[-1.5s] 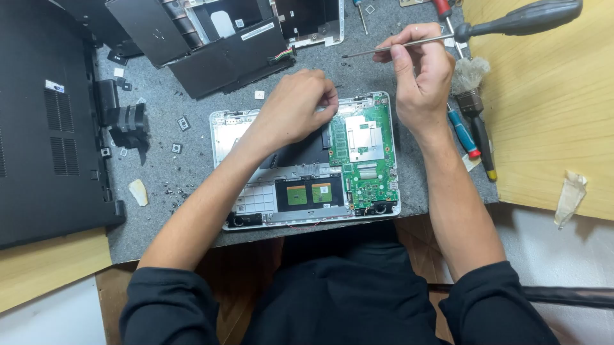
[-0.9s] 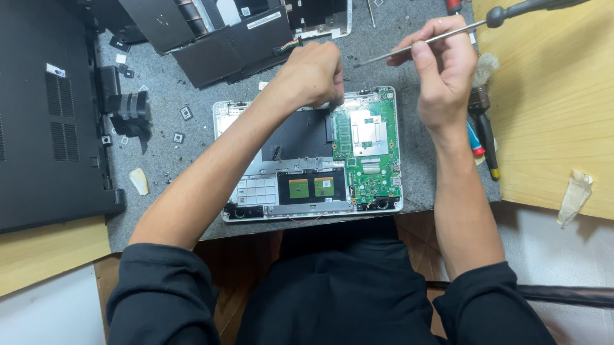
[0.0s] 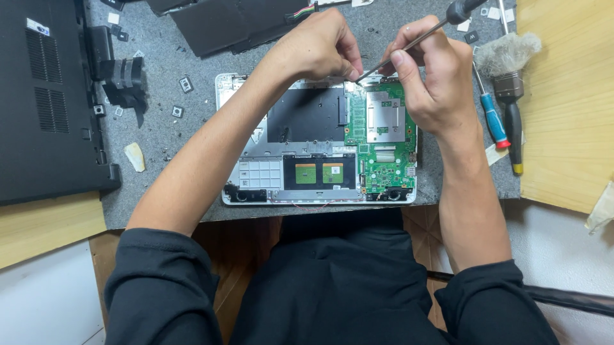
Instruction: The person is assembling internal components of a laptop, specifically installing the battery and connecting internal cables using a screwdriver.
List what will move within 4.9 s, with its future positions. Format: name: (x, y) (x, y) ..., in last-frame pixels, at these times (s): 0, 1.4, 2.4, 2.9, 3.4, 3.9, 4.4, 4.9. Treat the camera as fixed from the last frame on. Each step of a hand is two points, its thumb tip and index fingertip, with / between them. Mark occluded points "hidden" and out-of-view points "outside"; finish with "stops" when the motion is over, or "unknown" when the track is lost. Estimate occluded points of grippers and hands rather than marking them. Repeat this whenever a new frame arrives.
long black-handled screwdriver: (455, 13) (452, 8) (420, 2) (575, 51) (533, 87) (537, 101) stops
left hand: (356, 78)/(359, 75) (353, 76)/(357, 76) (374, 73)/(371, 73) (356, 44)/(360, 35) (361, 30)/(359, 35) (322, 124)/(327, 144) (323, 125)/(328, 148) (330, 129)/(329, 153)
right hand: (395, 51)/(397, 49) (395, 45)/(396, 47) (350, 49)/(368, 58) (480, 27)/(468, 40) (472, 49)/(461, 62) (470, 58)/(462, 72) stops

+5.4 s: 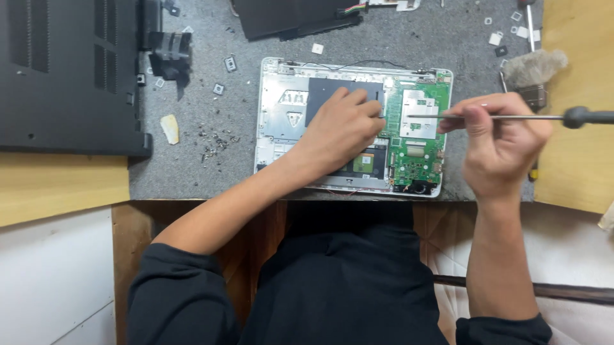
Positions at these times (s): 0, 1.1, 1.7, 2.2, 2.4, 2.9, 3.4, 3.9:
long black-handled screwdriver: (572, 117) (482, 74) (460, 91) (454, 78) (455, 94) (431, 101) (456, 112) (555, 169)
left hand: (371, 123)/(363, 135) (376, 126)/(376, 123) (401, 118)/(400, 116) (404, 111)/(396, 121) (398, 119)/(418, 125) (391, 122)/(414, 128) (409, 126)/(420, 133) (411, 36)/(410, 35)
right hand: (467, 101)/(461, 108) (411, 89)/(417, 107) (394, 96)/(412, 121) (387, 99)/(416, 108) (402, 111)/(399, 104) (400, 117)/(402, 112) (406, 110)/(415, 119) (507, 140)/(498, 141)

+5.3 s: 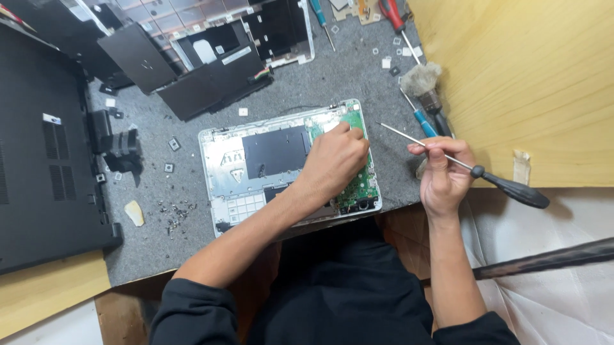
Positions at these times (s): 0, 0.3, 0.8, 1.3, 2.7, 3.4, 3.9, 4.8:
long black-handled screwdriver: (475, 171) (471, 171) (471, 172) (474, 170) (476, 191) (454, 168) (428, 127) (425, 116)
left hand: (364, 148)/(359, 152) (360, 151)/(356, 153) (360, 153)/(358, 152) (362, 149)/(357, 149) (360, 159)/(359, 158) (361, 149)/(362, 149) (373, 156)/(377, 148) (381, 150)/(384, 148)
right hand: (437, 146)/(431, 148) (434, 147)/(428, 149) (433, 146)/(425, 149) (436, 144)/(431, 146) (424, 162)/(422, 171) (406, 150)/(404, 161) (381, 132)/(396, 140) (380, 126)/(391, 132)

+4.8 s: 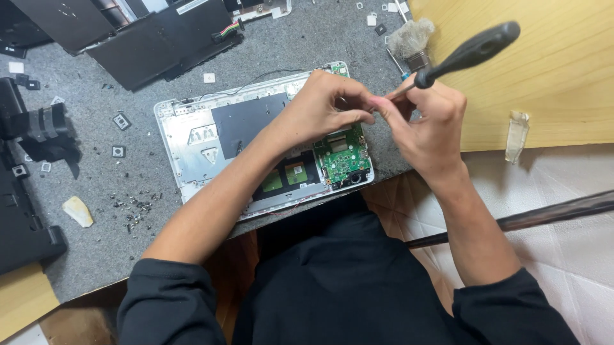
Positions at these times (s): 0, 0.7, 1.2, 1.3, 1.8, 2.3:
long black-handled screwdriver: (426, 78) (417, 73) (426, 97) (431, 99) (409, 89) (427, 71)
left hand: (375, 118)/(380, 116) (378, 116)/(373, 113) (376, 124)/(368, 119) (380, 125)/(364, 118) (365, 115)/(367, 121) (379, 113)/(381, 112)
right hand: (376, 91)/(388, 97) (370, 92)/(383, 105) (370, 109)/(368, 115) (373, 109)/(368, 114) (370, 104)/(368, 95) (361, 89)/(390, 101)

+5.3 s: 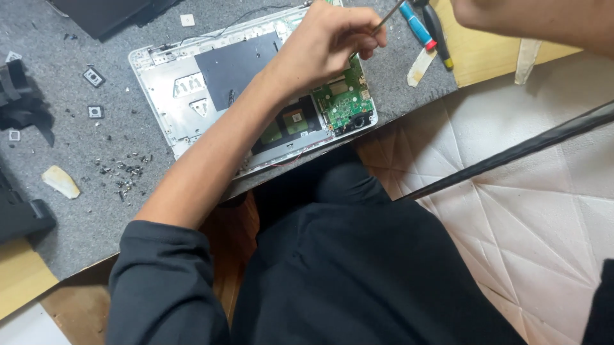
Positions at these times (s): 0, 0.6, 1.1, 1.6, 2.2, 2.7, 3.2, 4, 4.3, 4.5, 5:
long black-handled screwdriver: hidden outside (371, 53) (397, 54) (421, 56) (414, 59) (415, 60) (414, 61) (415, 62) (415, 62) (407, 70)
left hand: (372, 43)/(374, 56) (339, 95)/(316, 15) (297, 97)/(304, 42) (289, 8)/outside (325, 22)/(317, 26) (335, 114)/(327, 113) (329, 115)/(329, 109) (326, 117)/(322, 119) (328, 121)/(323, 124) (320, 130)/(320, 127) (325, 128)/(327, 121)

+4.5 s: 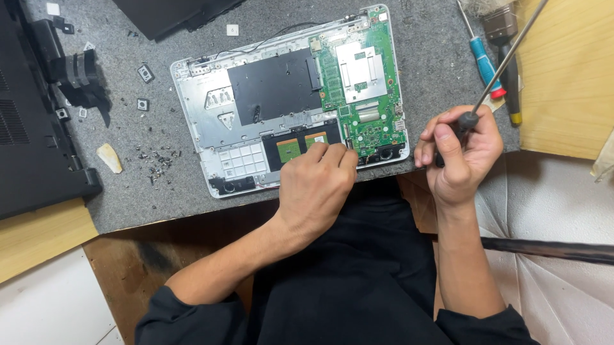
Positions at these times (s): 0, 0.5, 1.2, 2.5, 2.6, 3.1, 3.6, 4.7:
long black-handled screwdriver: (469, 118) (454, 127) (482, 205) (367, 199) (367, 201) (390, 190) (401, 169) (401, 143)
left hand: (343, 164)/(344, 161) (344, 168)/(347, 161) (349, 158)/(348, 154) (343, 164)/(365, 171) (346, 168)/(364, 172) (359, 174)/(366, 168) (367, 177)/(368, 162) (321, 159)/(327, 133)
right hand: (441, 122)/(446, 121) (434, 129)/(430, 122) (525, 220)/(554, 220) (376, 200)/(350, 192) (365, 211)/(345, 189) (347, 188)/(361, 176) (360, 156)/(374, 165) (350, 152)/(365, 154)

